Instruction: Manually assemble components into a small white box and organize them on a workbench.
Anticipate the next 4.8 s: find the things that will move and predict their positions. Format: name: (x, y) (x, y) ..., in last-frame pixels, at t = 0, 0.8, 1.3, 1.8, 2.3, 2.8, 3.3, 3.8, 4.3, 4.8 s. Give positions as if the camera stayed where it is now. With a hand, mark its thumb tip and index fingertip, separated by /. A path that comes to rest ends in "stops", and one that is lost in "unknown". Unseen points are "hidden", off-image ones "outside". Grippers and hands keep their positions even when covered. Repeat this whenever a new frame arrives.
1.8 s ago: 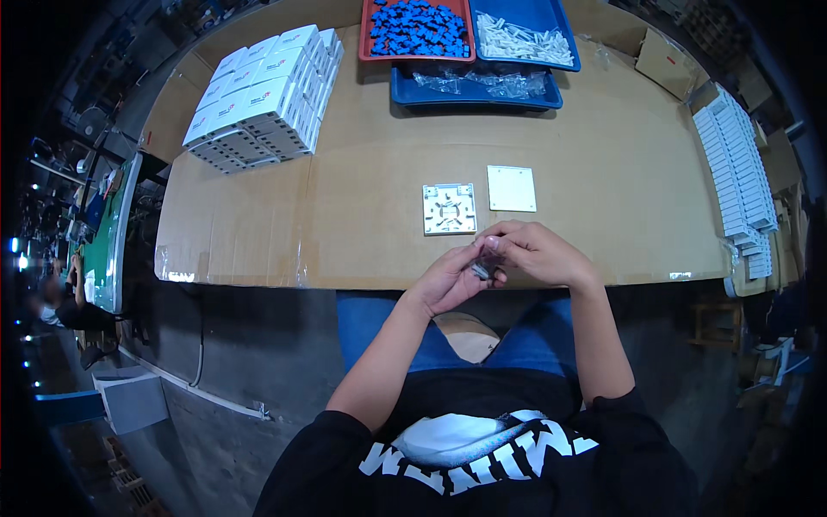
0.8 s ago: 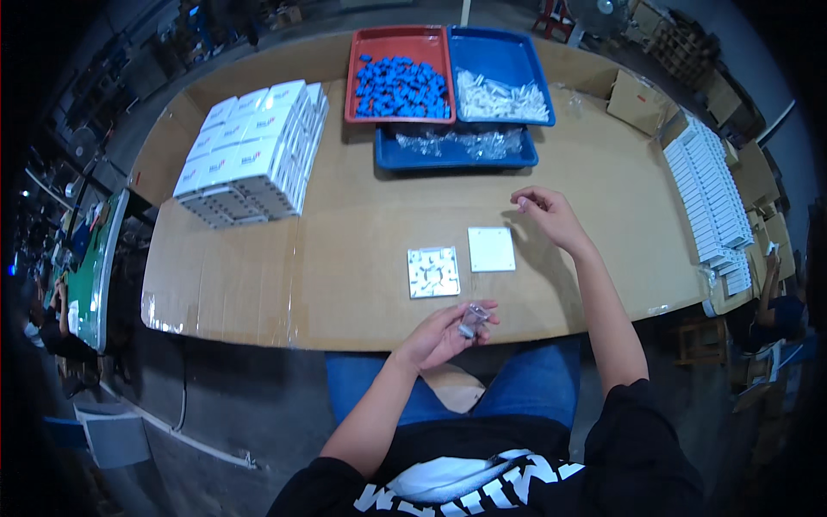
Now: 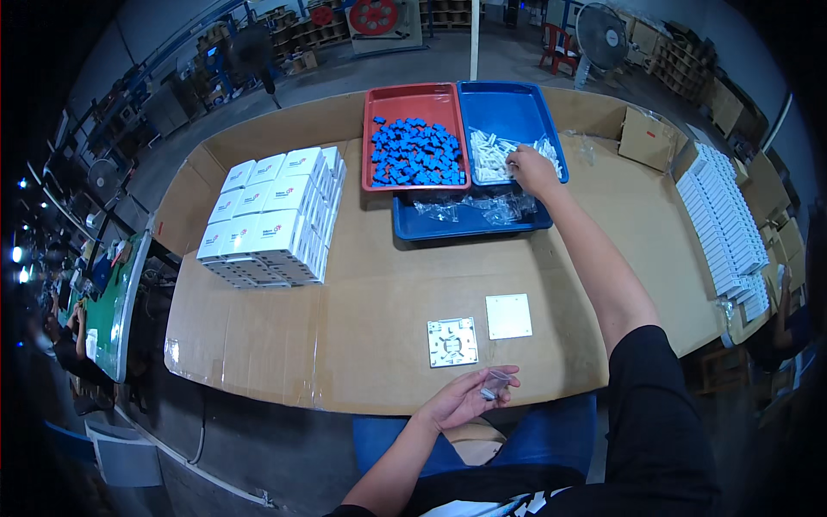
white plastic wall plug: hidden hidden (544, 200) (528, 306) (500, 375) hidden hidden hidden hidden hidden
right hand: (515, 165)/(511, 163) (514, 163)/(514, 158) (557, 203)/(541, 182) (530, 302)/(527, 294) (511, 375)/(508, 367) (502, 379)/(491, 376) (498, 377)/(493, 373) (495, 374)/(489, 378) (492, 371)/(485, 377) (492, 377)/(483, 380)

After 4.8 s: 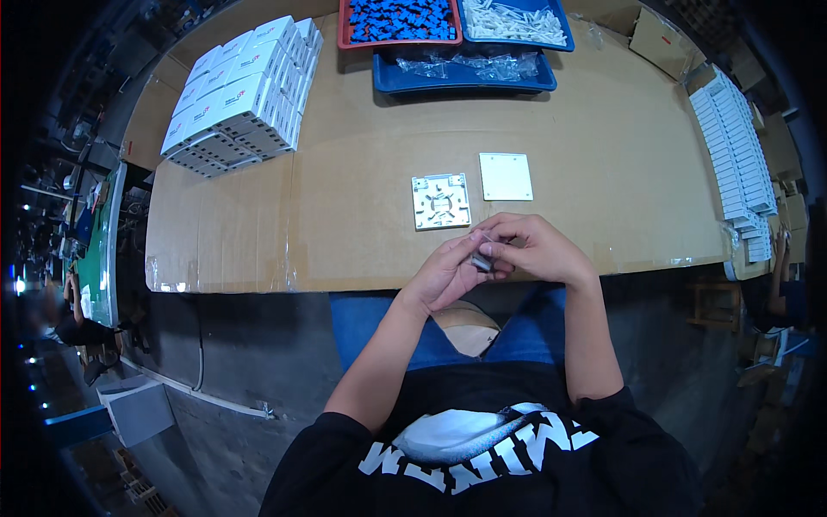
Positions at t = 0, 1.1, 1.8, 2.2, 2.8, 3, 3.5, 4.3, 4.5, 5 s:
small clear plastic parts bag: (483, 257) (482, 254) (494, 252) (481, 260) (503, 291) (507, 306) (492, 308) (511, 269) (506, 274) (502, 274)
thin clear tube: hidden (556, 47) (565, 6) (590, 64) (536, 267) hidden hidden hidden hidden hidden
left hand: (474, 230)/(502, 239) (469, 230)/(504, 236) (484, 233)/(514, 240) (469, 236)/(500, 243) (483, 266)/(518, 268) (493, 279)/(521, 282) (482, 277)/(507, 285) (498, 267)/(500, 257) (494, 272)/(490, 260) (488, 265)/(491, 258)
right hand: (488, 243)/(478, 248) (555, 45)/(548, 38) (572, 16)/(569, 15) (601, 88)/(595, 79) (557, 267)/(554, 257) (535, 290)/(532, 282) (513, 309)/(513, 298) (520, 273)/(527, 236) (512, 271)/(516, 238) (513, 263)/(512, 252)

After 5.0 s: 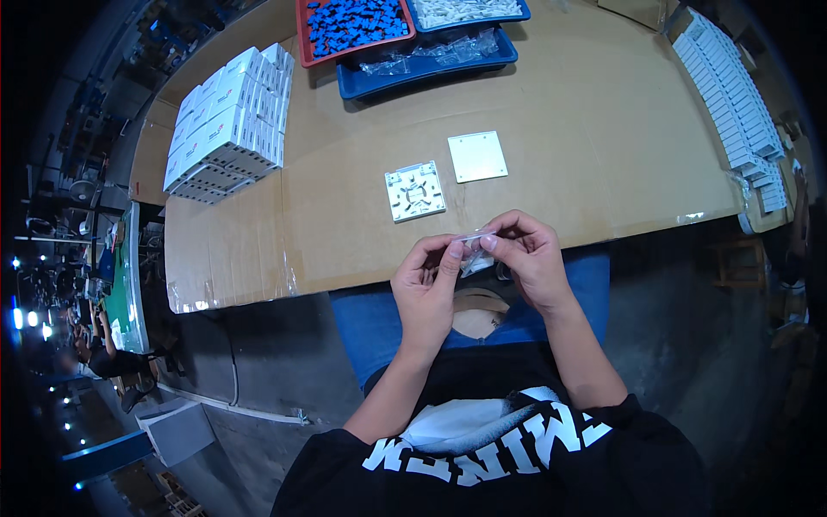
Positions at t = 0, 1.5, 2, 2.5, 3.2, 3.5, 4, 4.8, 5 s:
small clear plastic parts bag: (474, 255) (478, 253) (478, 258) (474, 247) (477, 241) (480, 236) (476, 237) (466, 248) (476, 238)
left hand: (456, 247)/(461, 239) (466, 248)/(465, 240) (465, 250)/(467, 245) (441, 233)/(465, 229) (457, 244)/(458, 242) (461, 245)/(459, 239) (466, 251)/(457, 236) (457, 249)/(444, 228) (456, 246)/(444, 225)
right hand: (485, 242)/(484, 231) (480, 245)/(479, 237) (481, 249)/(481, 244) (492, 234)/(486, 233) (485, 248)/(477, 221) (477, 248)/(473, 225) (481, 242)/(476, 231) (474, 247)/(468, 241) (481, 238)/(476, 232)

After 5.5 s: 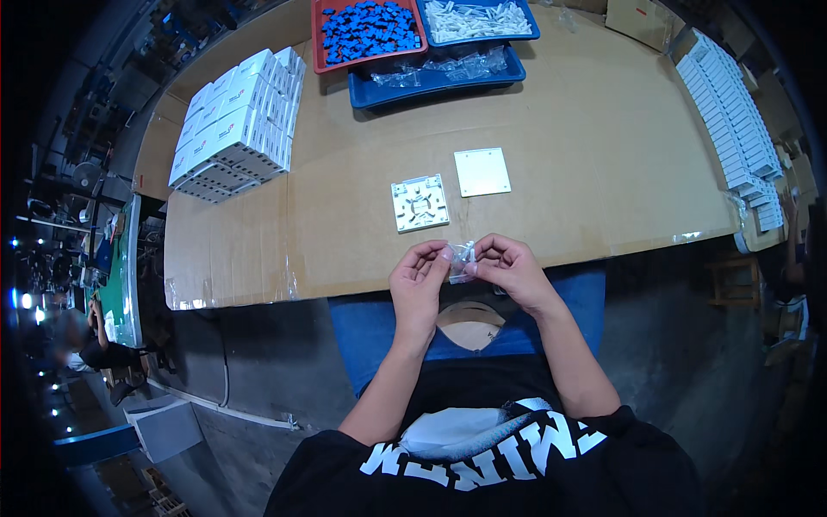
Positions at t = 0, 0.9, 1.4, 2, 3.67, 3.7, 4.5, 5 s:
small clear plastic parts bag: (461, 261) (474, 271) (466, 258) (466, 255) (423, 212) (425, 212) (432, 215) (438, 212)
left hand: (446, 251)/(444, 241) (462, 262)/(460, 249) (450, 256)/(447, 244) (456, 257)/(458, 237) (411, 223)/(410, 211) (411, 224)/(411, 211) (427, 235)/(424, 213) (436, 239)/(431, 212)
right hand: (472, 266)/(471, 256) (474, 263)/(469, 258) (474, 259)/(466, 240) (480, 253)/(473, 238) (442, 214)/(441, 206) (443, 214)/(443, 207) (452, 224)/(449, 215) (455, 210)/(453, 206)

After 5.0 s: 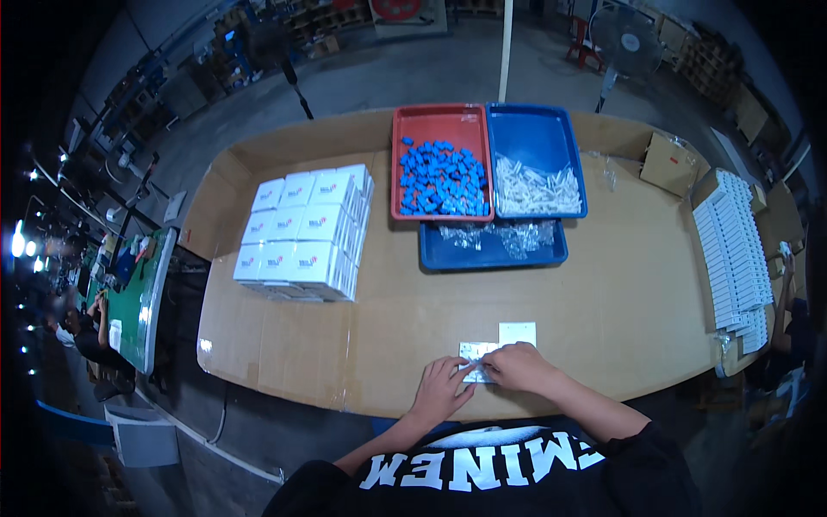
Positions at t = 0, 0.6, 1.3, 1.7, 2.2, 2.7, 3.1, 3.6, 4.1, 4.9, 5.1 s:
white square box base: (478, 362) (478, 362) (478, 362) (478, 362) (478, 362) (478, 362) (478, 362) (474, 354) (472, 354) (472, 341) (472, 342)
small blue connector: hidden hidden (458, 137) (544, 137) (514, 247) (501, 333) (479, 333) (468, 343) (469, 345) (470, 325) (470, 325)
left hand: (473, 385)/(473, 366) (479, 376)/(465, 342) (482, 377)/(469, 342) unknown
right hand: (492, 368)/(490, 362) (469, 167)/(466, 160) (460, 140)/(460, 131) (554, 140)/(559, 128) (512, 263)/(520, 240) (499, 346)/(500, 327) (481, 342)/(481, 326) (479, 351)/(473, 336) (477, 353)/(472, 339) (504, 347)/(496, 326) (523, 361)/(517, 334)

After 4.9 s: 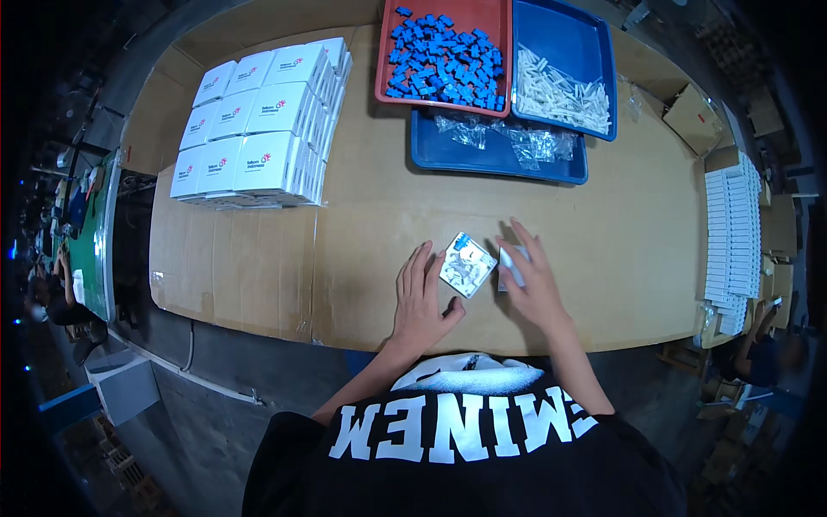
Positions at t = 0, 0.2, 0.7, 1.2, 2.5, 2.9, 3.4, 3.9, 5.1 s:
small clear plastic parts bag: (464, 269) (464, 269) (447, 282) (438, 270) (470, 293) (467, 293) (463, 295) (462, 294) hidden
white square box base: (467, 265) (465, 264) (450, 281) (441, 274) (474, 296) (472, 296) (469, 296) (468, 295) (458, 304)
white square box lid: (516, 268) (518, 267) (515, 255) (512, 257) (492, 265) (476, 269) (465, 275) (461, 275) (483, 304)
small blue connector: (461, 242) (461, 242) (456, 265) (463, 287) (491, 310) (489, 307) (486, 309) (484, 306) hidden
left hand: (459, 302)/(440, 253) (462, 300)/(441, 253) (455, 302)/(420, 252) (409, 252)/(456, 245) (447, 268)/(490, 273) stops
right hand: (501, 274)/(494, 247) (520, 291)/(517, 258) (528, 261)/(525, 254) (502, 278)/(514, 245) (493, 265)/(477, 244) (481, 280)/(465, 256) (472, 284)/(455, 269) (465, 278)/(450, 272) (471, 326)/(463, 280)

